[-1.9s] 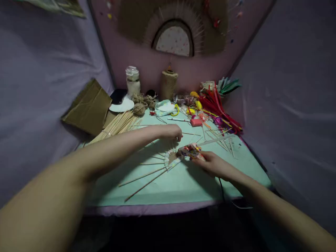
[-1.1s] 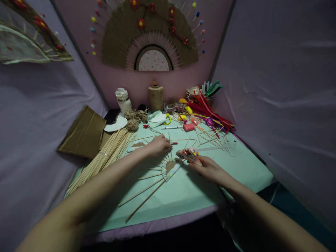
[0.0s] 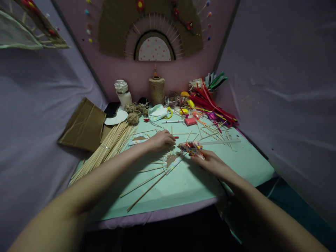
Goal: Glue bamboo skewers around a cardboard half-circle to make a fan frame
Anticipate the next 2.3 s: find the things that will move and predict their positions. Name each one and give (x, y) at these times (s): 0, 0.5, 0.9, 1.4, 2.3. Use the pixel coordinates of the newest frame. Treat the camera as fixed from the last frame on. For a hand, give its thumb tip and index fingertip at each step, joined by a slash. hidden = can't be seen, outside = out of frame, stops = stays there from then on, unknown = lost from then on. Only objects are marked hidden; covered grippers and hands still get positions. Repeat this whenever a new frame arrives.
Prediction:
left hand: (172, 145)/(176, 146) (176, 149)/(175, 149) (176, 149)/(176, 147) (177, 149)/(176, 145) (163, 138)/(164, 137)

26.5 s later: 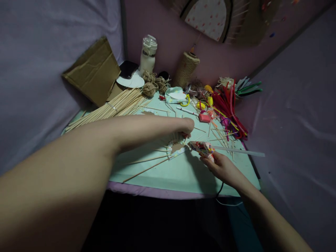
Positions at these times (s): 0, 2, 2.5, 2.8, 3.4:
right hand: (201, 158)/(202, 161) (198, 157)/(196, 159) stops

